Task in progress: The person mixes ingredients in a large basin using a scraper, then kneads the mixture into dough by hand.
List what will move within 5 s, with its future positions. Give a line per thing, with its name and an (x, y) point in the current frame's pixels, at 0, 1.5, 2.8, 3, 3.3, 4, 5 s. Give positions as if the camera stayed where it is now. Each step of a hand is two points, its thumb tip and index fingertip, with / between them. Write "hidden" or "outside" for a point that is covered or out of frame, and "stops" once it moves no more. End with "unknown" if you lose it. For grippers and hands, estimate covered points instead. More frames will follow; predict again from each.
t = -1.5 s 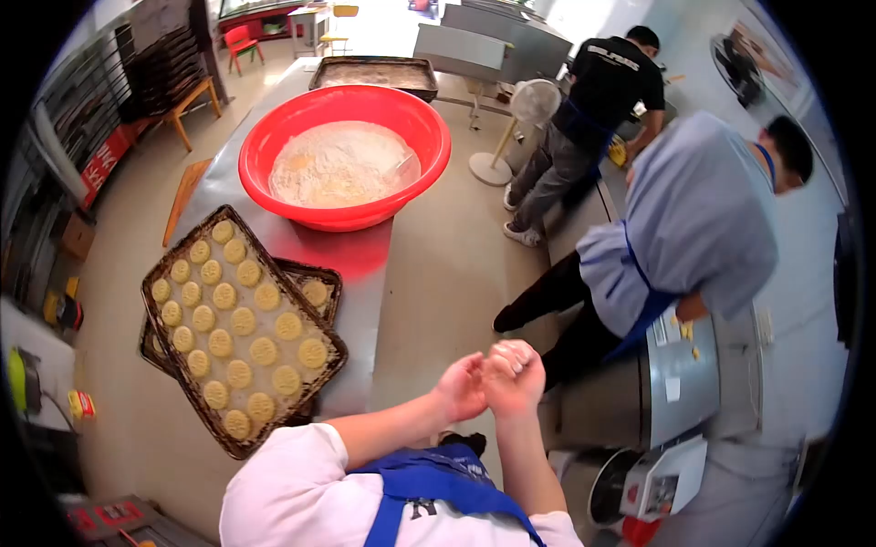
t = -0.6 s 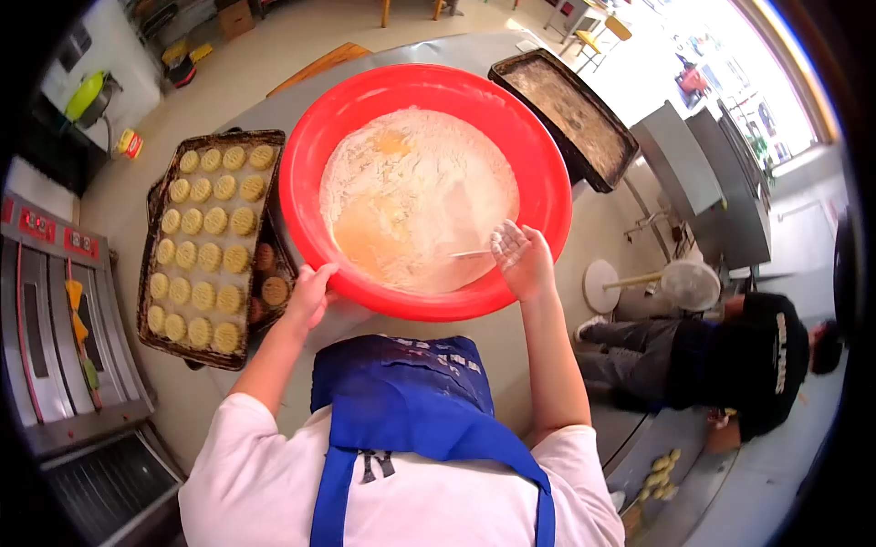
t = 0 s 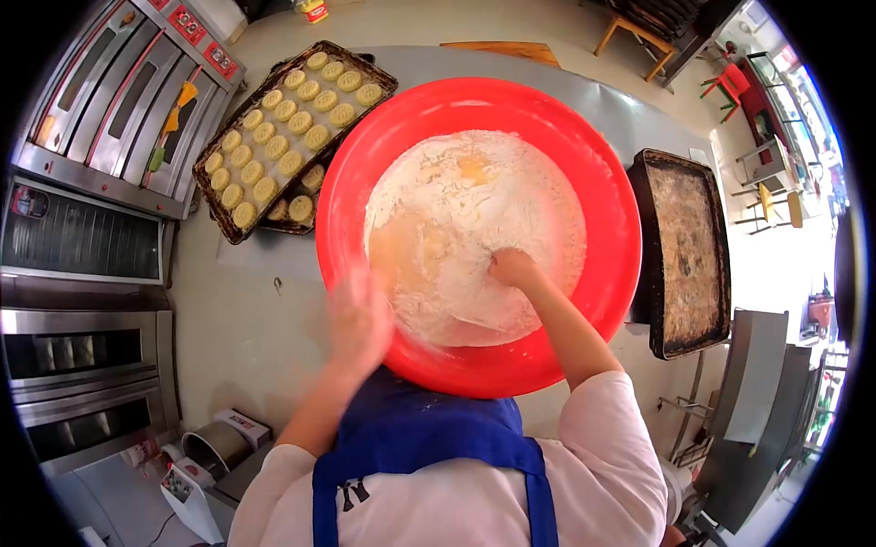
white plastic dough scraper: hidden (443, 252) (445, 240) (446, 253) (458, 266) (468, 254) (427, 237)
left hand: (381, 305)/(378, 278) (432, 246)/(436, 243) (432, 243)/(434, 242) (433, 247)/(439, 243) (446, 261)/(454, 260) (442, 261)/(462, 240) (405, 228)/(413, 219)
right hand: (493, 269)/(497, 266) (457, 312)/(443, 281) (464, 305)/(468, 290) (462, 302)/(454, 274) (487, 283)/(466, 249) (493, 271)/(494, 255) (441, 293)/(434, 263)

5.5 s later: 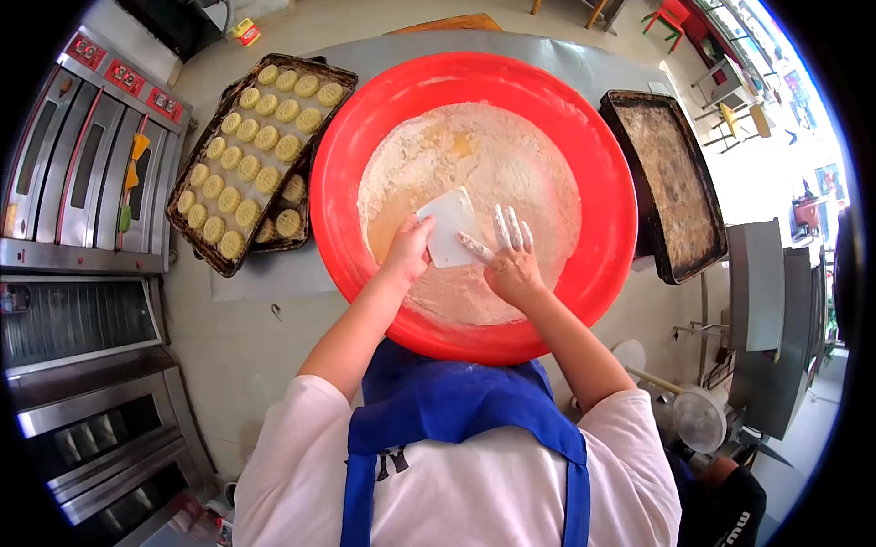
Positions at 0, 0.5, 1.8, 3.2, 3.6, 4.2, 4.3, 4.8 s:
white plastic dough scraper: (449, 228) (459, 250) (456, 235) (447, 229) (446, 231) (448, 232) (453, 244) (451, 224)
left hand: (431, 216)/(438, 209) (450, 231)/(454, 232) (441, 220)/(446, 227) (422, 205)/(431, 205) (421, 206)/(432, 208) (426, 207)/(436, 211) (434, 211)/(443, 216) (426, 205)/(435, 209)
right hand: (494, 257)/(461, 237) (514, 256)/(511, 244) (466, 265)/(467, 230) (486, 248)/(489, 250) (471, 265)/(476, 269) (472, 313)/(454, 277) (472, 289)/(464, 249) (469, 313)/(445, 283)

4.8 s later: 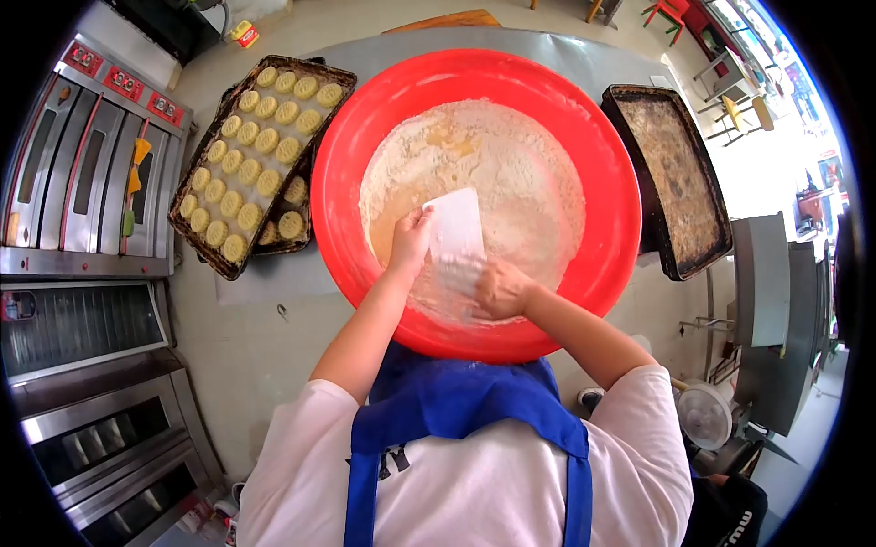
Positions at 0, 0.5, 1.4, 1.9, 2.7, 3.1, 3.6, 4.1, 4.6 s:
white plastic dough scraper: (453, 224) (448, 227) (460, 212) (471, 238) (551, 310) (484, 510) outside outside hidden
flour mixture: (472, 209) (472, 209) (472, 209) (472, 209) (472, 209) (472, 209) (472, 209) (491, 246) (480, 226)
left hand: (427, 206)/(437, 209) (430, 210)/(439, 211) (429, 206)/(439, 200) (464, 243)/(469, 239) (563, 319)/(565, 308) (505, 489)/(501, 488) outside (476, 507)/(463, 515) (414, 327)/(397, 314)
right hand: (472, 314)/(448, 283) (459, 289)/(455, 237) (484, 232)/(498, 208) (500, 222)/(500, 215) (511, 232)/(509, 232) (522, 200)/(515, 183) (523, 226)/(510, 209) (547, 226)/(545, 227) (417, 212)/(427, 209)

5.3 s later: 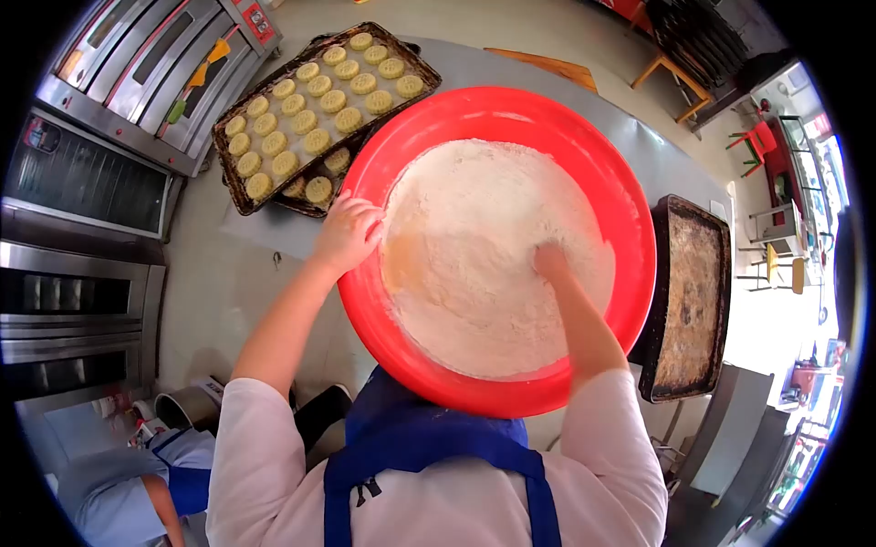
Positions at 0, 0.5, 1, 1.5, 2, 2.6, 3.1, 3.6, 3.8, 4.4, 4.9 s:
right hand: (530, 256)/(534, 258) (504, 322)/(505, 314) (449, 225)/(450, 229) (508, 239)/(513, 236) (409, 264)/(414, 257) (528, 214)/(539, 217) (470, 271)/(471, 271) (494, 299)/(496, 296) (466, 251)/(467, 252) (450, 266)/(457, 262) (447, 301)/(453, 297)

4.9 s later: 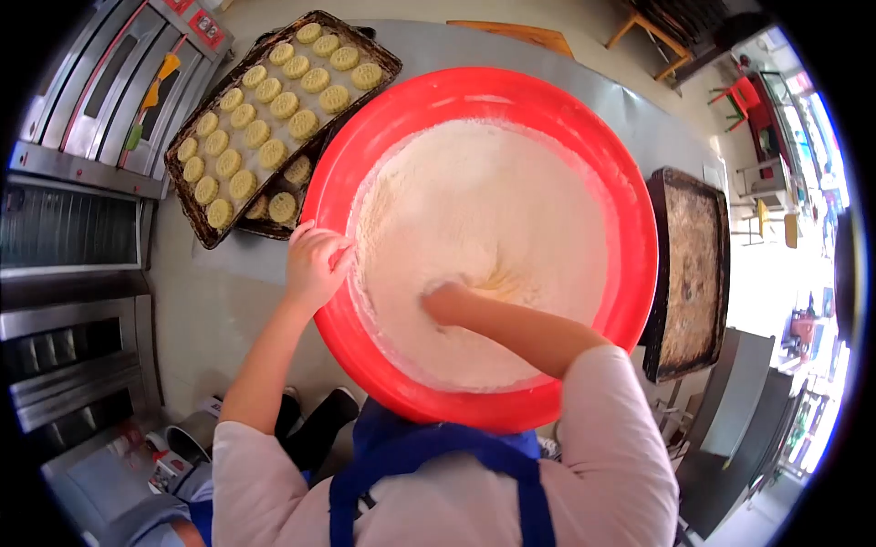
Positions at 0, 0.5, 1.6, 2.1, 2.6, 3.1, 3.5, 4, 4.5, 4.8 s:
left hand: (351, 248)/(348, 243) (364, 266)/(367, 235) (432, 220)/(409, 198) (465, 292)/(471, 302) (423, 202)/(413, 217) (460, 319)/(444, 328) (426, 197)/(459, 199) (474, 328)/(479, 341) (463, 184)/(478, 193) (485, 151)/(463, 140)
right hand: (436, 314)/(443, 308) (501, 184)/(507, 185) (550, 210)/(556, 203) (524, 305)/(506, 308) (562, 195)/(538, 202) (536, 307)/(516, 309) (515, 201)/(487, 198) (540, 298)/(526, 300) (512, 191)/(485, 189) (488, 127)/(488, 132)

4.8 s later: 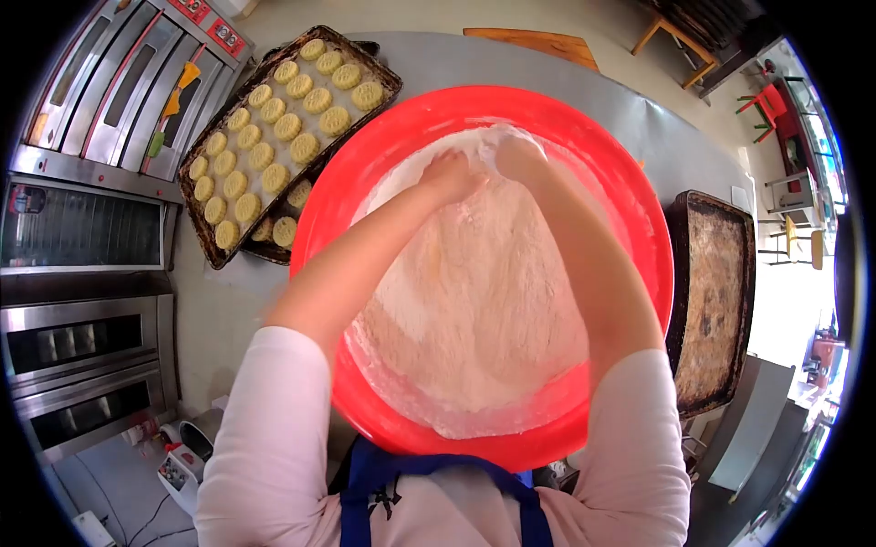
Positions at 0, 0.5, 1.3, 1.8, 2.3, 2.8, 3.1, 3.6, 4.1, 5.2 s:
left hand: (483, 181)/(463, 166) (461, 304)/(454, 283) (416, 256)/(403, 232) (477, 340)/(465, 328) (468, 296)/(468, 272) (419, 310)/(415, 295) (518, 309)/(499, 288) (428, 248)/(419, 230) (489, 332)/(459, 319) (458, 205)/(439, 191)
right hand: (488, 153)/(490, 156) (492, 288)/(495, 288) (553, 244)/(558, 240) (480, 294)/(482, 290) (556, 321)/(561, 315) (483, 256)/(484, 252) (552, 310)/(554, 300) (473, 270)/(474, 268) (519, 341)/(523, 336) (481, 178)/(477, 167)

